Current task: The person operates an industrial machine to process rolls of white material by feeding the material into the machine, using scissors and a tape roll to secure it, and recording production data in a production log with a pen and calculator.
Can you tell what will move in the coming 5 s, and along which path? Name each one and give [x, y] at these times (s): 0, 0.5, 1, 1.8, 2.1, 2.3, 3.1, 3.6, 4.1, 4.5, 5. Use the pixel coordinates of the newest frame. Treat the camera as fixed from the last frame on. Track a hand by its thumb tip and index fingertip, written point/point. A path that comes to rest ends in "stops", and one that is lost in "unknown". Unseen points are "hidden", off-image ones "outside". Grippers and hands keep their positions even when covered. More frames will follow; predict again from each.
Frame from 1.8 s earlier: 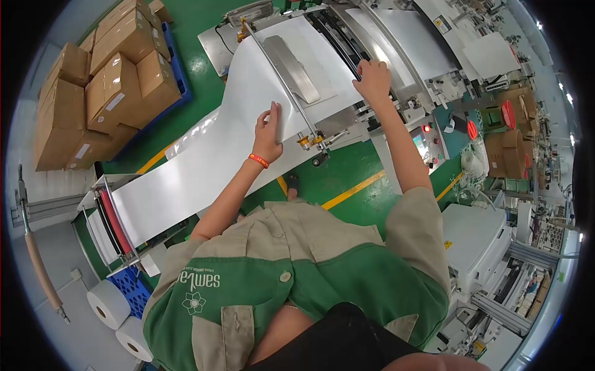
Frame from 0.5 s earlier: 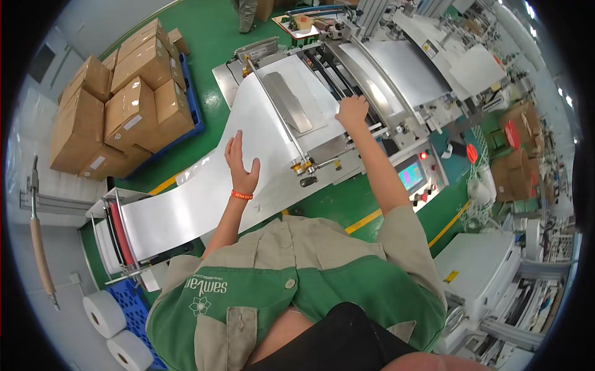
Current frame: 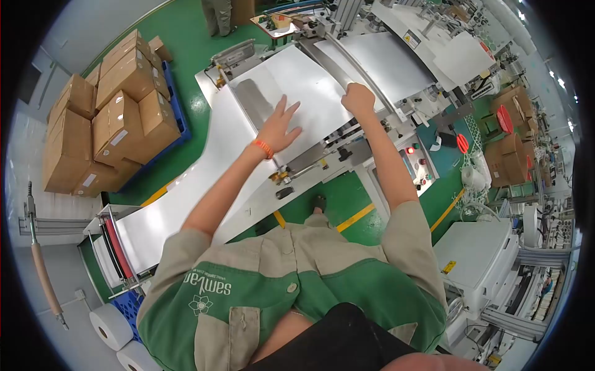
long white material sheet: [284, 97] [321, 83] [324, 89] [325, 87] [328, 86] [329, 84] [339, 87] [338, 87] [338, 87] [337, 87] [329, 87]
left hand: [300, 129]/[297, 102] [345, 106]/[336, 79] [345, 105]/[337, 80] [349, 101]/[341, 78] unknown
right hand: [346, 96]/[347, 95] [368, 82]/[368, 80] [382, 84]/[376, 94] [370, 91]/[368, 93] [372, 90]/[370, 91] [374, 88]/[372, 90] [379, 90]/[378, 91] [379, 89]/[377, 88] [380, 89]/[378, 90] [379, 91]/[379, 91] [383, 102]/[375, 90]

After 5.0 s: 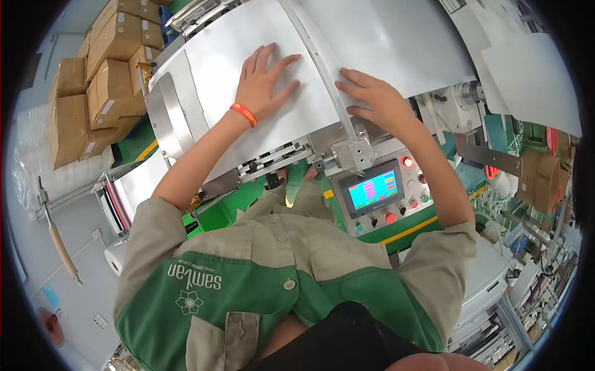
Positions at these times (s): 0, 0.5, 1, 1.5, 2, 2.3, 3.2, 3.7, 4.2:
long white material sheet: [251, 83] [262, 93] [262, 107] stops
left hand: [299, 85]/[296, 50] [286, 7]/outside [277, 10]/outside [262, 162]/[241, 138] [413, 288]/[405, 292] [492, 238]/[498, 237] [499, 249]/[504, 244] [497, 249]/[501, 245] [506, 236]/[510, 230]
right hand: [354, 108]/[340, 84] [362, 114]/[352, 102] [430, 302]/[438, 298] [459, 304]/[461, 300] [507, 225]/[511, 217] [516, 158]/[526, 154] [504, 137]/[499, 132] [503, 132]/[501, 125] [504, 160]/[510, 151]

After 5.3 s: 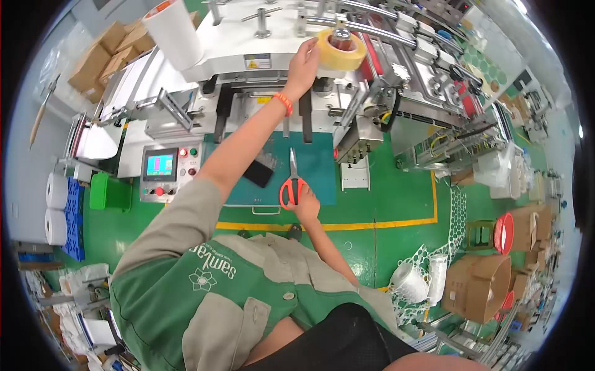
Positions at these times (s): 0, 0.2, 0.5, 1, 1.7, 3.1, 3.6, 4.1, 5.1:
left hand: [317, 48]/[316, 41] [341, 66]/[334, 50] [352, 58]/[332, 41] [335, 44]/[314, 33] [326, 37]/[316, 29] [324, 37]/[317, 30] [321, 36]/[317, 31] [315, 36]/[313, 35] [318, 58]/[312, 51]

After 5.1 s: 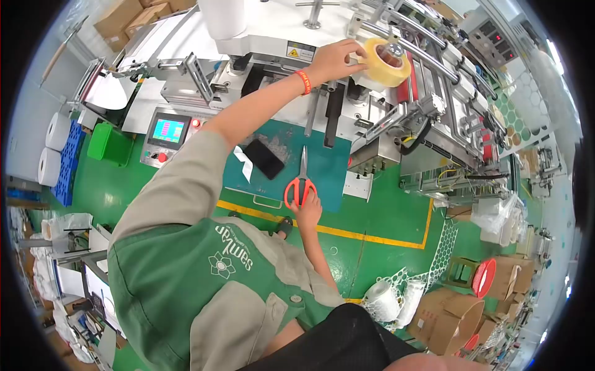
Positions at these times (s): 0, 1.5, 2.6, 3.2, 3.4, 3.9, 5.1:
orange-handled scissors: [302, 184] [329, 190] [343, 212] [349, 125] [351, 116] [305, 185] [302, 187]
strip of clear tape: hidden [289, 78] [359, 120] [259, 126] [254, 118] [115, 213] [144, 55]
left hand: [367, 68]/[362, 59] [213, 103]/[211, 85] [340, 189]/[331, 186] [134, 208]/[146, 229] [128, 195]/[134, 217] [48, 157]/[54, 174] [148, 12]/[144, 13]
right hand: [293, 202]/[311, 189] [317, 198]/[323, 187] [334, 213]/[339, 207] [364, 126]/[334, 123] [366, 124]/[338, 116] [307, 184]/[320, 174] [142, 114]/[149, 108]

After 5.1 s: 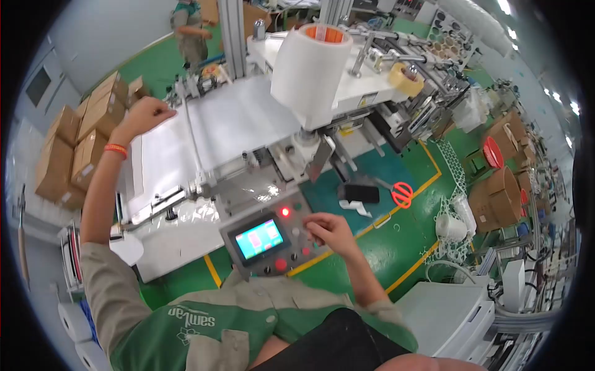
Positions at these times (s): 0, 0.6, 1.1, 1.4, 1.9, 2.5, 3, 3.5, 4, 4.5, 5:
strip of clear tape: [237, 167] [266, 109] [273, 115] [273, 118] [271, 122] [273, 123] [272, 119] [269, 115] [265, 113] hidden hidden
left hand: [173, 113]/[159, 117] [238, 72]/[229, 71] [242, 77]/[234, 71] [242, 79]/[237, 73] [244, 81]/[239, 74] [245, 79]/[242, 79] [247, 80]/[245, 86] [247, 79]/[248, 83] [249, 82]/[247, 77] [232, 109]/[230, 99] [287, 233]/[288, 225]
right hand: [310, 225]/[306, 216] [280, 151]/[282, 144] [281, 140]/[282, 138] [280, 141]/[281, 138] [279, 143]/[281, 142] [279, 139]/[279, 144] [279, 135]/[276, 141] [280, 130]/[279, 131] [282, 185]/[278, 181] [376, 301]/[375, 296] [404, 260]/[401, 256]

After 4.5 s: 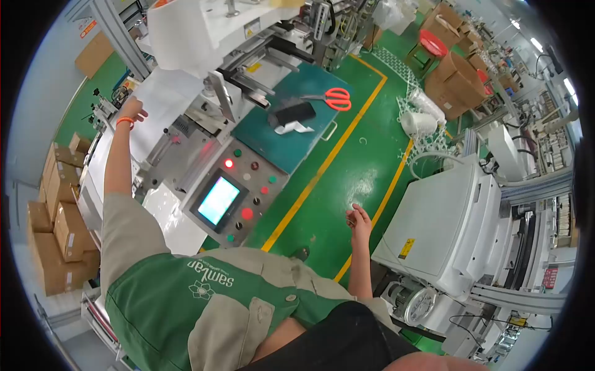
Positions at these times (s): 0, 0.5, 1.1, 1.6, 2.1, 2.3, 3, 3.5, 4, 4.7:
left hand: [142, 102]/[138, 97] [226, 177]/[224, 169] [311, 136]/[299, 121] [345, 157]/[330, 151] [346, 159]/[332, 153] [346, 163]/[332, 156] [270, 201]/[261, 205] [223, 219]/[216, 218] [211, 213]/[201, 210] [224, 213]/[217, 212]
right hand: [356, 210]/[352, 205] [364, 156]/[360, 154] [339, 80]/[345, 68] [332, 80]/[334, 84] [323, 77]/[324, 76] [323, 75]/[325, 74] [332, 84]/[336, 78] stops

